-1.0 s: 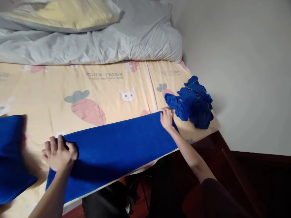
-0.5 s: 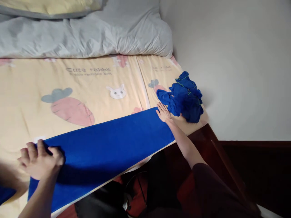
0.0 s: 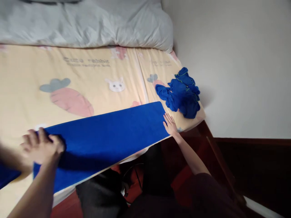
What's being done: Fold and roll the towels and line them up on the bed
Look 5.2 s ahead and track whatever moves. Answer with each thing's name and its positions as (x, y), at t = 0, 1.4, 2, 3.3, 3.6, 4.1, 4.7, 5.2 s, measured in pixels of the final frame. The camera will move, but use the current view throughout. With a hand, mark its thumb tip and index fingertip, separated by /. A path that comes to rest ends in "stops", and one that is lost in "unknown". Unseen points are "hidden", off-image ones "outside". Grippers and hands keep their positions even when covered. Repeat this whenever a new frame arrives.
flat blue towel: (111, 139) (111, 139) (111, 139) (115, 137) (115, 138) (110, 151) outside hidden
left hand: (54, 134)/(40, 127) (63, 205)/(52, 191) (133, 175)/(132, 170) (128, 154)/(129, 153) (128, 157)/(129, 155) (115, 186)/(117, 184) unknown
right hand: (164, 122)/(163, 115) (174, 132)/(175, 133) (122, 124)/(118, 124) (112, 112)/(112, 111) (112, 109)/(111, 108) (106, 105)/(104, 104) (116, 147)/(119, 107) unknown

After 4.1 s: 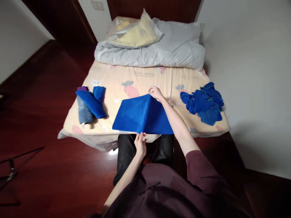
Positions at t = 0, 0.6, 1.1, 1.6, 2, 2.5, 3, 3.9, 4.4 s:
flat blue towel: (145, 113) (131, 110) (135, 105) (147, 122) (148, 124) (147, 87) (144, 113) (145, 114) (145, 115)
left hand: (142, 132)/(142, 134) (92, 98)/(92, 100) (83, 73)/(77, 77) (99, 104)/(95, 94) (114, 101)/(107, 98) (119, 75)/(113, 73) (131, 128)/(126, 123) (128, 130)/(124, 128) (129, 131)/(124, 129)
right hand: (149, 93)/(148, 92) (158, 91)/(160, 84) (176, 86)/(177, 80) (194, 110)/(196, 102) (185, 107)/(187, 102) (171, 86)/(176, 82) (158, 127)/(161, 126) (162, 127)/(165, 128) (160, 129)/(164, 128)

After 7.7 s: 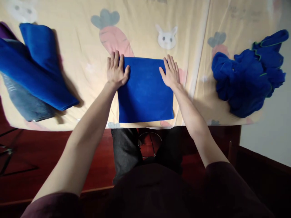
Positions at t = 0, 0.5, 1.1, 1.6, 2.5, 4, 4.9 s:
flat blue towel: (145, 90) (145, 90) (145, 90) (145, 90) (147, 91) (147, 97) (146, 97)
left hand: (133, 68)/(127, 57) (138, 97)/(131, 84) (127, 139)/(122, 128) (124, 133)/(121, 124) (123, 125)/(123, 124) (122, 128)/(120, 124) (120, 123)/(121, 121)
right hand: (158, 70)/(160, 59) (158, 94)/(163, 82) (167, 135)/(171, 125) (174, 134)/(175, 124) (171, 122)/(171, 122) (172, 127)/(172, 126) (170, 122)/(174, 124)

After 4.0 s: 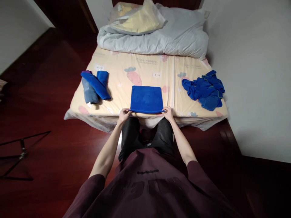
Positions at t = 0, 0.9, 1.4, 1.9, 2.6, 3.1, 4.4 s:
left hand: (132, 111)/(131, 110) (131, 109)/(131, 110) (131, 108)/(131, 109) (130, 108)/(131, 110) (130, 108)/(131, 110) (131, 109)/(129, 107) (134, 109)/(137, 107)
right hand: (163, 112)/(162, 111) (160, 107)/(164, 111) (161, 107)/(163, 111) (162, 107)/(163, 111) (162, 108)/(162, 111) (161, 108)/(162, 110) (160, 110)/(155, 107)

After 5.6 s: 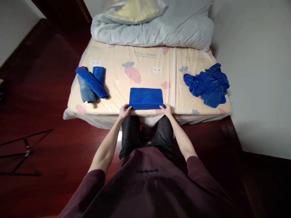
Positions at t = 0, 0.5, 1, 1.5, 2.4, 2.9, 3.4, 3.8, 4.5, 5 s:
left hand: (132, 107)/(131, 107) (131, 108)/(130, 109) (131, 108)/(130, 109) (131, 108)/(129, 108) (131, 107)/(130, 106) (135, 112)/(136, 105) (132, 109)/(136, 105) (130, 111)/(136, 106) (132, 108)/(132, 106) (130, 108)/(130, 109)
right hand: (159, 105)/(160, 106) (160, 106)/(164, 110) (161, 106)/(165, 110) (162, 106)/(163, 109) (161, 106)/(163, 106) (157, 110)/(156, 106) (160, 108)/(157, 105) (162, 109)/(157, 105) (160, 107)/(161, 105) (161, 106)/(162, 106)

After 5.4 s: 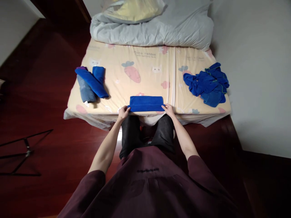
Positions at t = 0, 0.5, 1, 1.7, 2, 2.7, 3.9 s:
left hand: (130, 108)/(130, 109) (131, 107)/(130, 107) (131, 107)/(132, 103) (133, 110)/(135, 103) (132, 110)/(136, 105) (132, 109)/(132, 107) (129, 105)/(128, 106)

